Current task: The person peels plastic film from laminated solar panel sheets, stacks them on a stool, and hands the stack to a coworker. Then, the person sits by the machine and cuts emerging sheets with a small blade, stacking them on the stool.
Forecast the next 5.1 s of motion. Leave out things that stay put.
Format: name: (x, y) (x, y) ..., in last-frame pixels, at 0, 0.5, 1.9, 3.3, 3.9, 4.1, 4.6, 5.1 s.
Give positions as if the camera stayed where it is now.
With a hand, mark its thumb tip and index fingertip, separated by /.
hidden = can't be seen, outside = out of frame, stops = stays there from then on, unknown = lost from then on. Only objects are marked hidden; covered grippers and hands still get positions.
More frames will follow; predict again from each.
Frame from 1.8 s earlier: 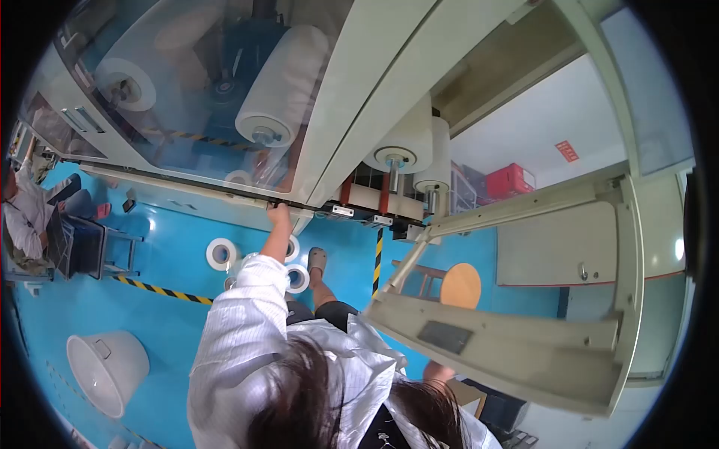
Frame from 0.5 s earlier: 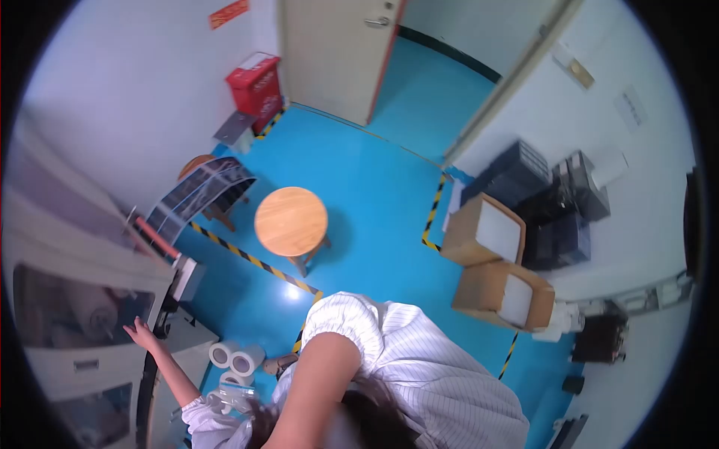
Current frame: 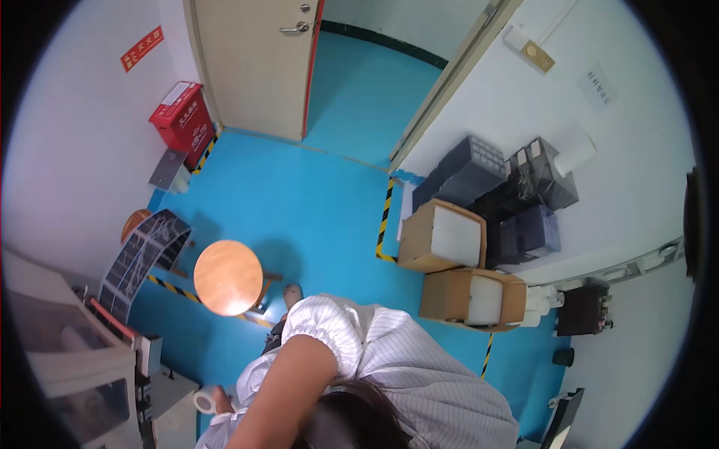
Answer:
black solar panel sheet: (172, 238) (172, 238) (179, 229) (171, 156) (167, 160) (167, 158) (175, 145) (196, 134)
clear plastic film: hidden hidden (166, 235) (158, 170) (159, 167) (158, 164) (157, 156) (136, 182)

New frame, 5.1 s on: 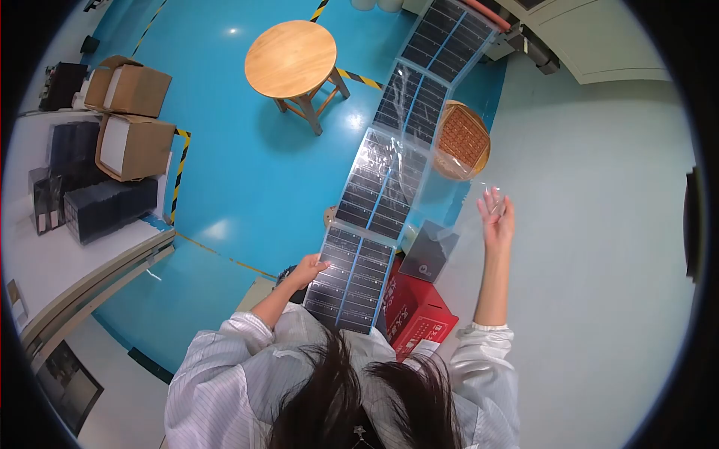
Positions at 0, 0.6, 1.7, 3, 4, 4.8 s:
black solar panel sheet: (349, 278) (337, 291) (325, 292) (291, 63) (272, 24) (272, 24)
black solar panel sheet: (382, 185) (382, 185) (382, 185) (358, 244) (325, 277) (281, 109)
clear plastic film: (433, 180) (395, 198) (389, 212) (391, 228) (390, 258) (404, 259)
left hand: (330, 264)/(334, 259) (317, 283)/(319, 279) (320, 280)/(323, 280) (262, 61)/(254, 64) (295, 293)/(301, 281) (262, 139)/(262, 127)
right hand: (504, 199)/(496, 197) (429, 231)/(433, 219) (372, 236)/(376, 235) (340, 268)/(337, 263) (438, 233)/(436, 235) (394, 288)/(409, 272)

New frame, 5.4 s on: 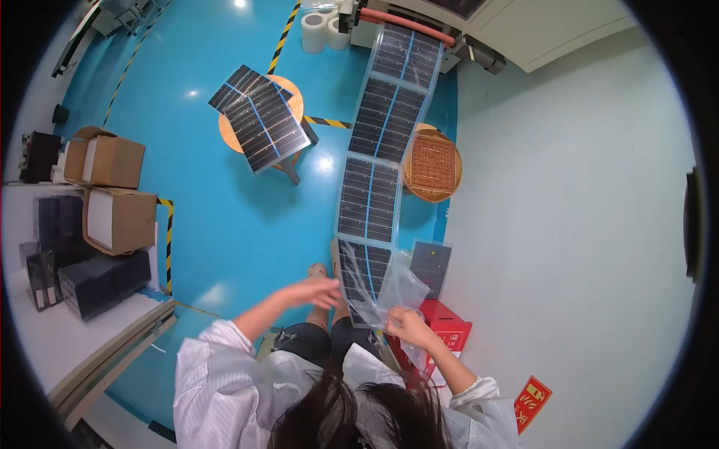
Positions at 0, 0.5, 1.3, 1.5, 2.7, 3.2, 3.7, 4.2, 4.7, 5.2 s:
black solar panel sheet: (365, 281) (361, 287) (267, 196) (264, 111) (253, 99) stops
black solar panel sheet: (368, 200) (368, 200) (368, 200) (368, 200) (370, 239) (367, 247) (307, 274) (262, 96) stops
black solar panel sheet: (385, 119) (385, 119) (385, 119) (385, 119) (385, 119) (385, 119) (385, 119) (385, 119) (385, 119) (393, 105)
clear plastic film: (393, 290) (391, 301) (499, 231) (495, 247) (408, 258) (403, 264) (482, 169) (463, 194) (469, 160) (439, 199)
left hand: (333, 278)/(335, 283) (337, 313)/(336, 303) (257, 245)/(252, 246) (251, 158)/(248, 157) (348, 262)/(339, 241) (347, 285)/(336, 255) (277, 308)/(277, 300) (251, 126)/(242, 122) (340, 153)/(342, 165) (363, 183)/(364, 178)
right hand: (388, 324)/(391, 322) (394, 302)/(395, 308) (552, 224)/(544, 236) (542, 233)/(540, 246) (407, 247)/(407, 212) (385, 265)/(379, 261) (536, 133)/(529, 138) (504, 163)/(500, 173) (497, 168)/(491, 179) (464, 159)/(470, 141)

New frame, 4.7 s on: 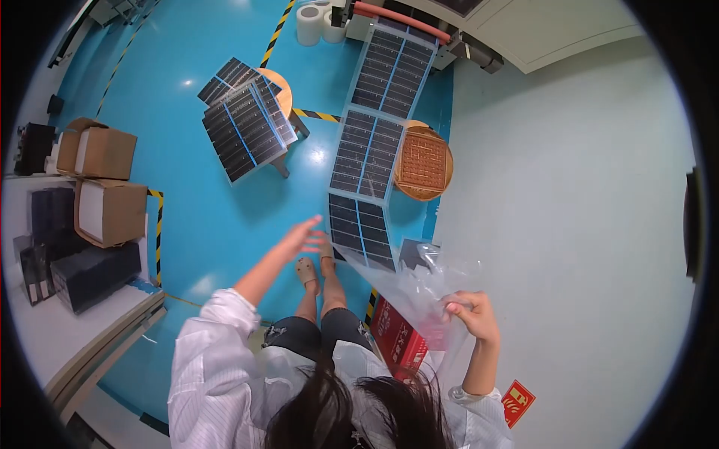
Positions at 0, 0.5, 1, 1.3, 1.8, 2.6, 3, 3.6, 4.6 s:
black solar panel sheet: (361, 231) (356, 243) (352, 241) (351, 244) (350, 246) (298, 270) (240, 107) (254, 104) (254, 104)
black solar panel sheet: (367, 154) (367, 154) (367, 154) (367, 154) (367, 154) (367, 154) (367, 154) (367, 154) (360, 190)
clear plastic film: (427, 286) (402, 282) (383, 279) (382, 277) (373, 289) (464, 180) (431, 204) (422, 224) (382, 213)
left hand: (315, 218)/(317, 223) (334, 253)/(337, 243) (321, 263)/(324, 254) (320, 262)/(324, 255) (320, 296)/(326, 268) (275, 308)/(276, 283) (239, 141)/(232, 133) (331, 203)/(341, 201) (328, 240)/(334, 235)
right hand: (449, 307)/(443, 307) (438, 242)/(450, 223) (326, 307)/(326, 282) (335, 292)/(330, 287) (342, 286)/(335, 287) (511, 132)/(504, 132) (475, 178)/(468, 180) (477, 233)/(465, 235) (413, 171)/(412, 163)

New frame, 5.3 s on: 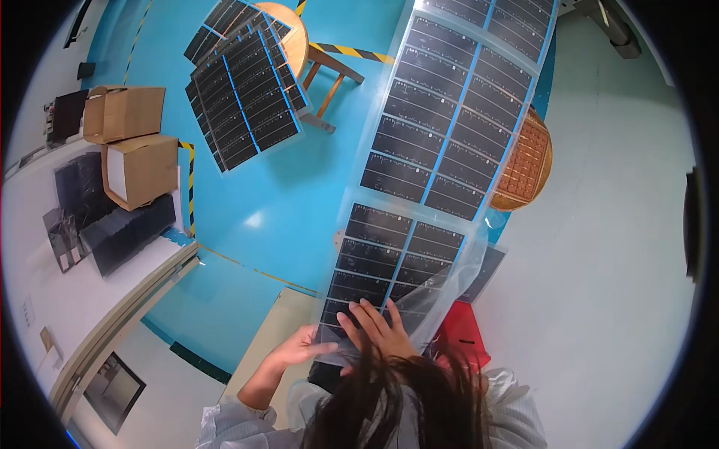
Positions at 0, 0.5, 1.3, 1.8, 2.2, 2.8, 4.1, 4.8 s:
black solar panel sheet: (388, 281) (381, 288) (214, 147) (240, 77) (244, 88) stops
black solar panel sheet: (449, 118) (449, 118) (449, 118) (449, 118) (467, 116) (458, 126) (461, 108) (476, 87)
clear plastic film: (427, 309) (539, 247) (570, 253) (535, 296) (525, 270) (526, 263) (530, 250) (566, 249)
small white-handled blade: hidden hidden hidden (607, 13) (607, 13) (607, 13) outside (548, 64)
left hand: (332, 348)/(340, 339) (326, 326)/(333, 317) (203, 227)/(206, 212) (243, 126)/(214, 112) (393, 170)/(399, 153) (377, 174)/(374, 170) (375, 174)/(380, 159) (375, 165)/(388, 152)
right hand: (354, 351)/(352, 319) (626, 202)/(617, 203) unknown

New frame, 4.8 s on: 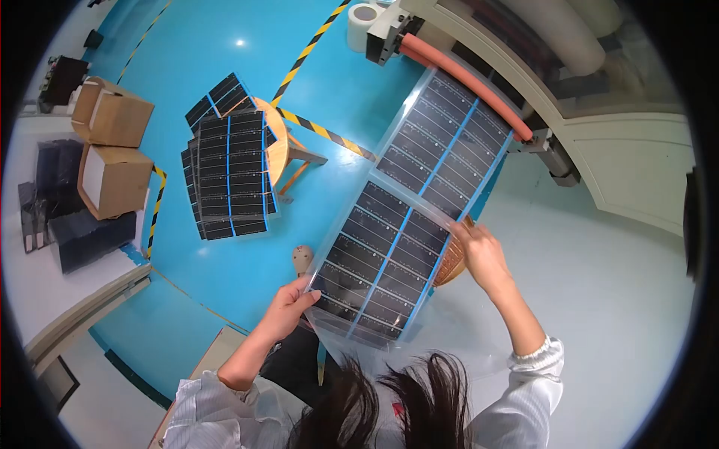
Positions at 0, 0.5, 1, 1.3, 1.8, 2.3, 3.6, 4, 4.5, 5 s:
black solar panel sheet: (380, 262) (338, 291) (286, 340) (256, 328) (141, 203) (230, 174) stops
clear plastic film: (416, 348) (368, 365) (294, 401) (275, 401) (418, 372) (384, 448) outside outside (329, 358) (351, 280)
small white-handled blade: (452, 226) (423, 313) (281, 385) (261, 377) (470, 392) outside hidden hidden (327, 371) (400, 292)
left hand: (317, 293)/(325, 284) (301, 316)/(300, 301) (268, 401)/(272, 364) (235, 389)/(240, 365) (94, 257)/(95, 254) (206, 234)/(192, 218) (316, 430)/outside (322, 421)/(332, 421) (312, 376)/(315, 344) (335, 254)/(332, 235)
right hand: (473, 246)/(459, 227) (429, 347)/(419, 333) (264, 399)/(273, 389) (250, 389)/(256, 379) (460, 397)/(456, 394) outside unknown

